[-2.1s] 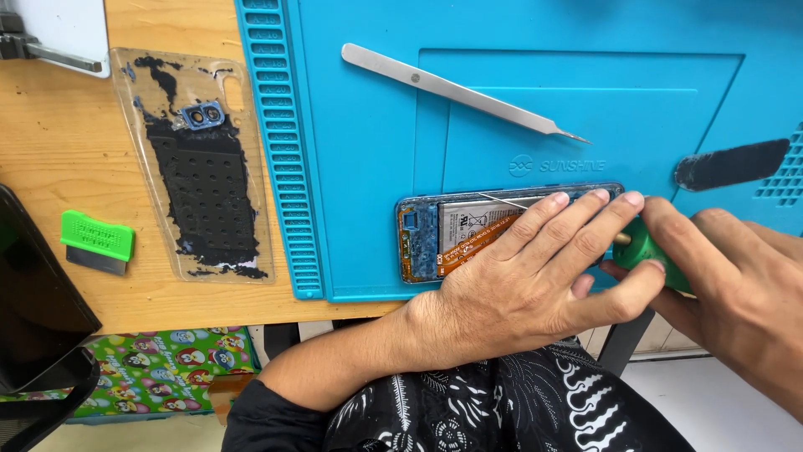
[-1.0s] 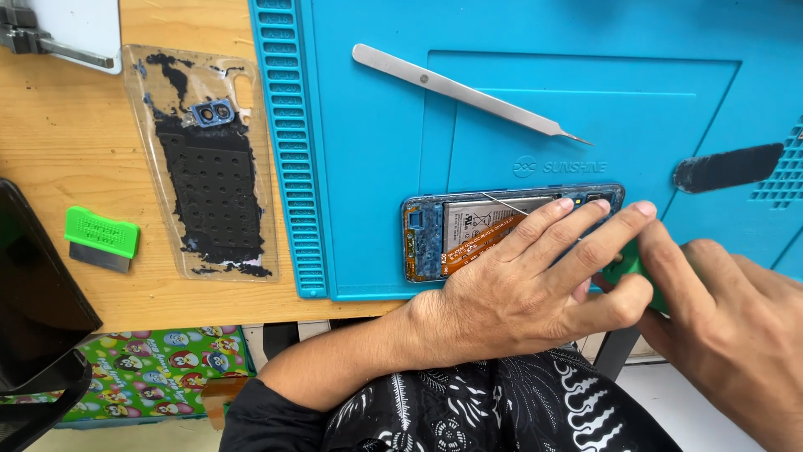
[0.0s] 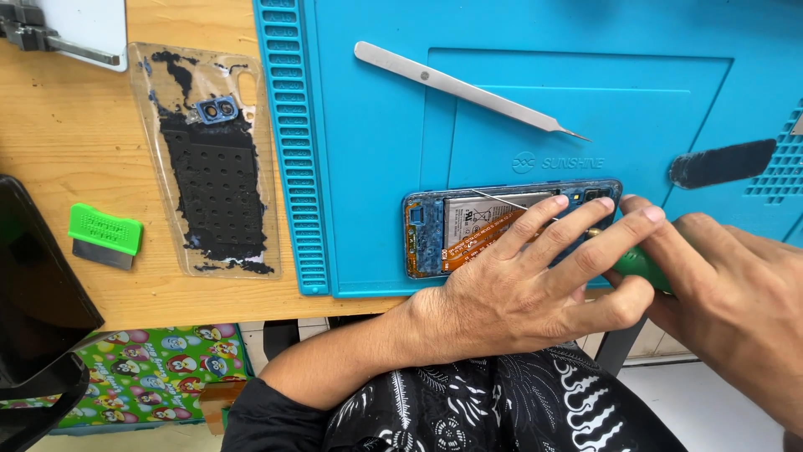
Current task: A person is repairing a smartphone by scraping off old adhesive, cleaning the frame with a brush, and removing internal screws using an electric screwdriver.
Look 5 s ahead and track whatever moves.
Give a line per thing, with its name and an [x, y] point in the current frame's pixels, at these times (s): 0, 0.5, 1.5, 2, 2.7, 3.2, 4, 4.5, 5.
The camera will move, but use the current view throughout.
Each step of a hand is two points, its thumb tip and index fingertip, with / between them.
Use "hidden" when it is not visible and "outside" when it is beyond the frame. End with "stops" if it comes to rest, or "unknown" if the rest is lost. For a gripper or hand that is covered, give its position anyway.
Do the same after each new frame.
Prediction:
green electric glue remover tool: [640, 266] [646, 234] [603, 275] [587, 279] [581, 276] [610, 298] outside [454, 392] [343, 449]
left hand: [616, 270]/[626, 282] [638, 286]/[628, 281] [604, 274]/[627, 275] [592, 265]/[624, 279] [583, 270]/[621, 278] [460, 311]/[457, 258] outside outside outside/[238, 451]
right hand: [616, 274]/[628, 207] [607, 235]/[623, 185] [610, 268]/[618, 235] [606, 268]/[594, 225] [605, 273]/[592, 228] [572, 332]/[582, 252] outside/[478, 416] [437, 411]/[434, 368] [364, 427]/[353, 384]

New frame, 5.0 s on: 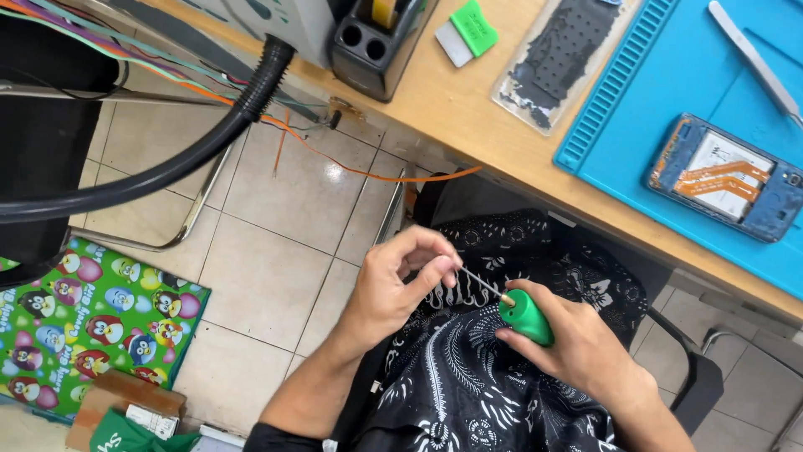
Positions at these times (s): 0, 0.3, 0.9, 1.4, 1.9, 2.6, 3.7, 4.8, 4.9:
green electric glue remover tool: [526, 316] [517, 311] [578, 302] [675, 265] [752, 259] [745, 238] [746, 239] [774, 191] [773, 194]
opened blue smartphone: [725, 178] [725, 178] [725, 178] [725, 178] [725, 178] [728, 174] [733, 169] [714, 181] [710, 185]
left hand: [452, 263]/[452, 259] [393, 278]/[401, 283] [305, 222]/[304, 231] [381, 169]/[374, 181] [449, 179]/[439, 207] [777, 202]/[792, 148] [781, 182]/[796, 141] [740, 188]/[784, 131] [736, 194]/[782, 133]
right hand: [503, 338]/[512, 287] [499, 338]/[505, 283] [557, 330]/[561, 271] [706, 240]/[643, 228] [715, 273]/[755, 237] [711, 249]/[758, 228] [714, 248]/[751, 221] [733, 206]/[767, 171] [735, 209]/[766, 171]

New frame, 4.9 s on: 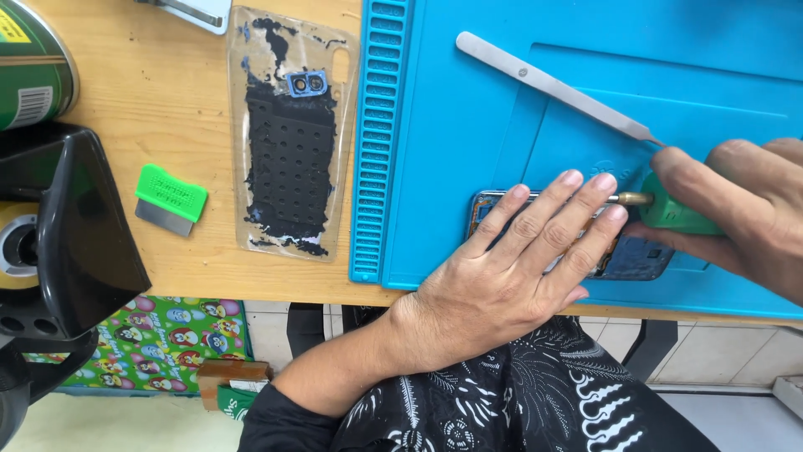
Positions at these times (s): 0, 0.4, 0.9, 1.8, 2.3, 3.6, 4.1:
green electric glue remover tool: [675, 208] [670, 212] [680, 203] [671, 227] [719, 262] [629, 432] outside
left hand: [592, 262]/[620, 205] [593, 262]/[624, 209] [597, 262]/[624, 211] [597, 263]/[638, 226] [542, 249]/[558, 214] [490, 407]/[489, 403] outside
right hand: [629, 230]/[669, 173] [627, 234]/[667, 180] [639, 228]/[664, 161] [632, 241]/[659, 187] [663, 284]/[694, 202] [577, 402]/[589, 338] outside/[512, 414]

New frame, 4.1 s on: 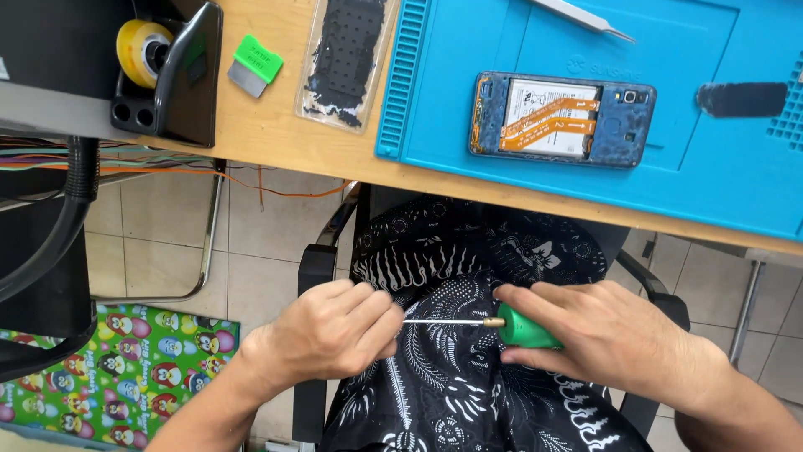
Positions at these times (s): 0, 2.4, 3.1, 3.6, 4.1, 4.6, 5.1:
green electric glue remover tool: [527, 326] outside hidden hidden hidden hidden hidden
opened blue smartphone: [562, 121] [562, 121] [585, 74] [599, 71] stops
silver metal tweezers: [567, 10] outside [786, 158] [659, 133] [636, 133] [627, 160] [625, 176]
left hand: [394, 331]/[376, 320] outside [583, 149]/[551, 31] [502, 89]/[480, 41] [500, 80]/[484, 51] [477, 76]/[490, 50] [484, 76]/[493, 54]
right hand: [507, 359]/[508, 301] outside [721, 98]/[730, 84] [567, 89]/[568, 87] [552, 95]/[555, 100] [536, 112]/[536, 120] [528, 126]/[527, 127]

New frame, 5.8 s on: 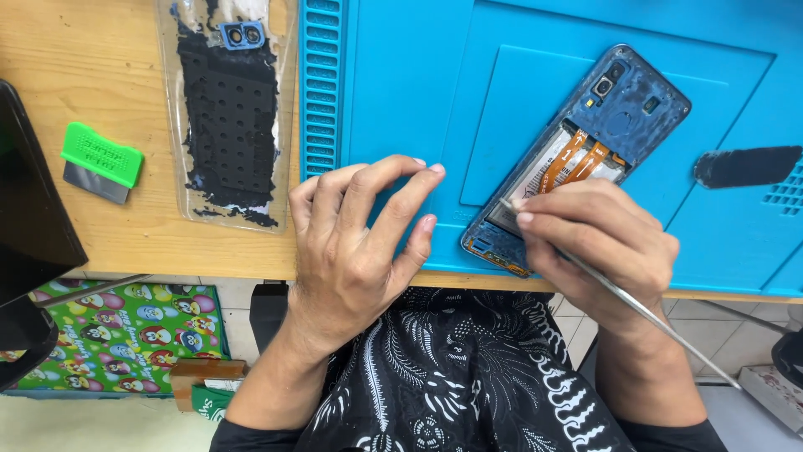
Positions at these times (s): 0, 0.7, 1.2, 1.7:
silver metal tweezers: [620, 294] [611, 298] [604, 301] [619, 296]

